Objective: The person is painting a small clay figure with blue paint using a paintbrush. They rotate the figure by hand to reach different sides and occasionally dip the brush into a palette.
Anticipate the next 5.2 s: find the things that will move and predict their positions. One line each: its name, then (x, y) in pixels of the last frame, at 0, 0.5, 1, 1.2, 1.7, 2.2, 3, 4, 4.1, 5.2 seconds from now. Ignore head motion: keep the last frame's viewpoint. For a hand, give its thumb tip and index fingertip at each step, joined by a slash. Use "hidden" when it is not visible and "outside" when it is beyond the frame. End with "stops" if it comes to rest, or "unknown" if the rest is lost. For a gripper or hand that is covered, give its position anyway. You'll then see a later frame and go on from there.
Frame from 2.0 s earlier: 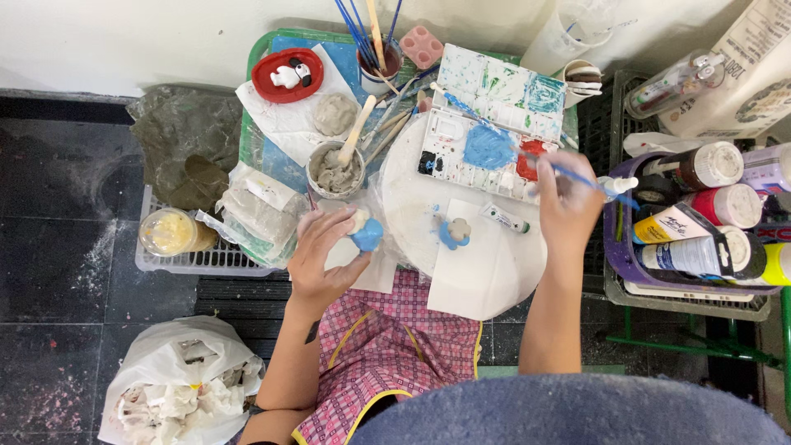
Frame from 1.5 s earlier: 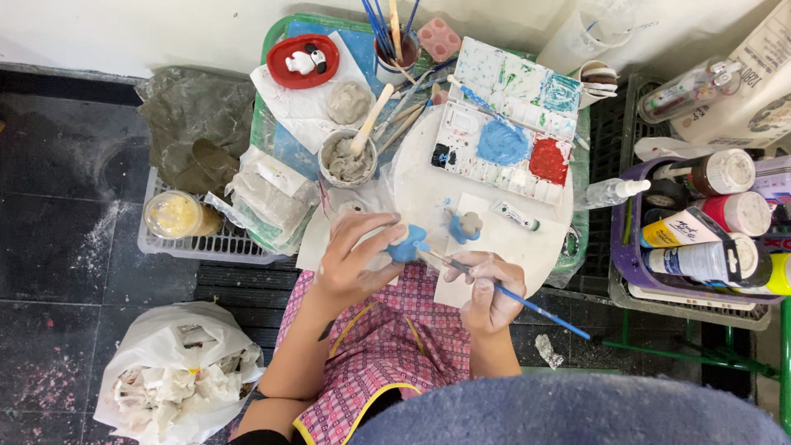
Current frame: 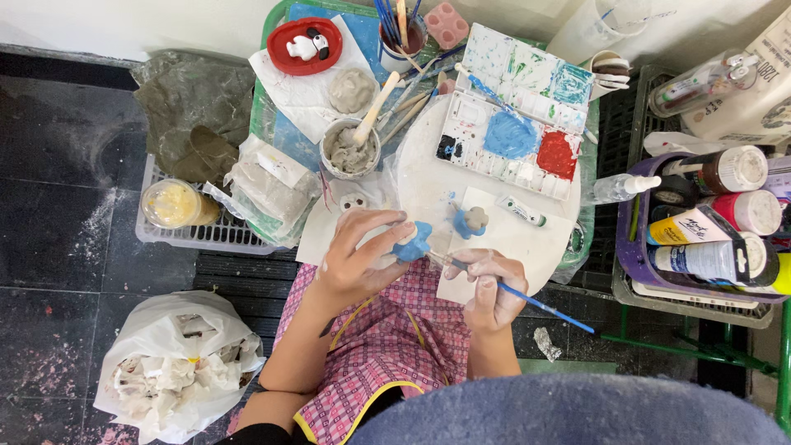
blue-handled paintbrush: (504, 287) (499, 288) (512, 276) (510, 279) (514, 282) (517, 289) (509, 255) (510, 271) (512, 275) (495, 247)
right hand: (489, 279)/(481, 267) (480, 276)/(475, 264) (490, 269)/(480, 259) (488, 270)/(477, 262) (491, 272)/(478, 266) (492, 280)/(476, 269) (495, 245)/(481, 246) (490, 262)/(478, 258) (494, 269)/(481, 261) (473, 244)/(469, 240)

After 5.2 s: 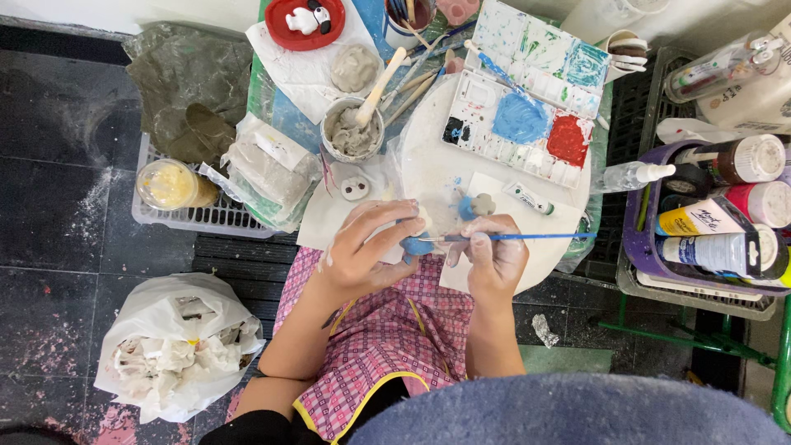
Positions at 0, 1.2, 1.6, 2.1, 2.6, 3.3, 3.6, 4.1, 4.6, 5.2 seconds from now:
blue-handled paintbrush: (503, 237) (513, 264) (515, 259) (532, 256) (494, 301) (491, 303) (491, 305) (485, 309) (461, 309) (459, 307)
right hand: (480, 234)/(475, 230) (490, 259)/(482, 250) (495, 256)/(485, 246) (513, 252)/(501, 243) (460, 276)/(464, 269) (456, 271)/(458, 266) (453, 273)/(457, 268) (446, 276)/(450, 270) (433, 276)/(436, 270) (428, 276)/(432, 270)

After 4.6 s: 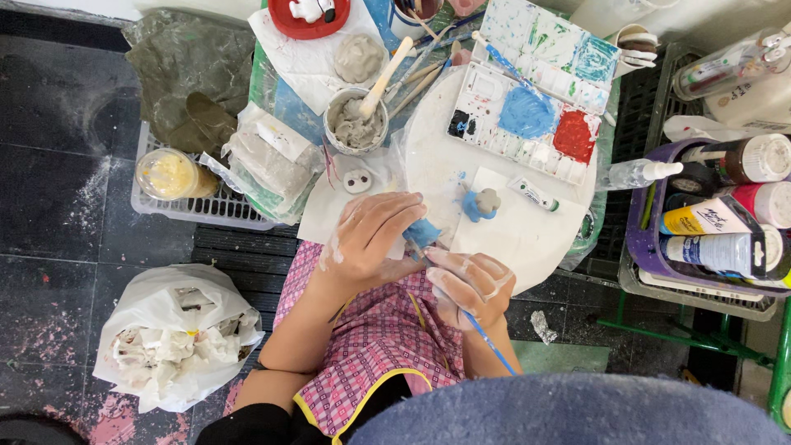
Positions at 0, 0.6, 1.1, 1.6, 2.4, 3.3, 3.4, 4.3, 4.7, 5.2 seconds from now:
blue-handled paintbrush: (465, 310) (464, 308) (467, 307) (500, 303) (495, 309) (490, 308) (488, 309) (488, 254) (477, 249) (496, 259)
left hand: (424, 255)/(419, 207) (426, 254)/(418, 205) (423, 253)/(419, 205) (417, 244)/(415, 203) (417, 244)/(409, 203) (417, 242)/(415, 206) (416, 244)/(413, 207) (423, 260)/(403, 221) (419, 259)/(419, 216) (420, 273)/(405, 217)
right hand: (437, 276)/(440, 270) (433, 276)/(436, 270) (432, 272)/(439, 266) (475, 273)/(472, 266) (474, 288)/(471, 277) (474, 287)/(473, 278) (470, 282)/(468, 276) (445, 259)/(476, 252) (431, 252)/(467, 248) (457, 265)/(486, 252)

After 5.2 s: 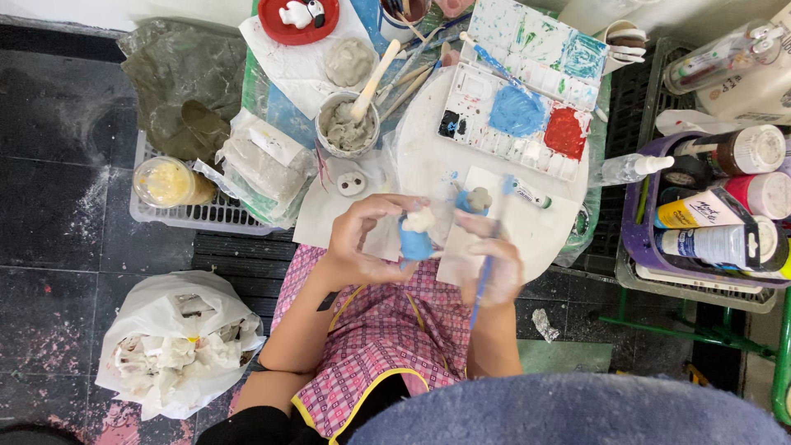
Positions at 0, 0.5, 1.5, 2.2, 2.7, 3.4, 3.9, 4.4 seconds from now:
small blue-painted clay figure: (417, 236) (415, 233) (414, 230) (409, 228) (408, 227) (403, 220) (401, 222) (408, 226)
blue-handled paintbrush: (489, 253) (503, 292) (502, 288) (509, 290) (508, 299) (519, 269) (504, 262) (520, 262)
left hand: (415, 268)/(398, 212) (418, 253)/(395, 218) (415, 255)/(397, 218) (415, 252)/(394, 213) (415, 249)/(392, 207) (412, 246)/(382, 194) (412, 251)/(377, 201) (416, 254)/(387, 206)
right hand: (451, 260)/(480, 247) (483, 277)/(477, 270) (486, 277)/(475, 263) (495, 283)/(480, 268) (492, 288)/(476, 275) (510, 267)/(499, 255) (495, 260)/(486, 250) (512, 257)/(503, 246)

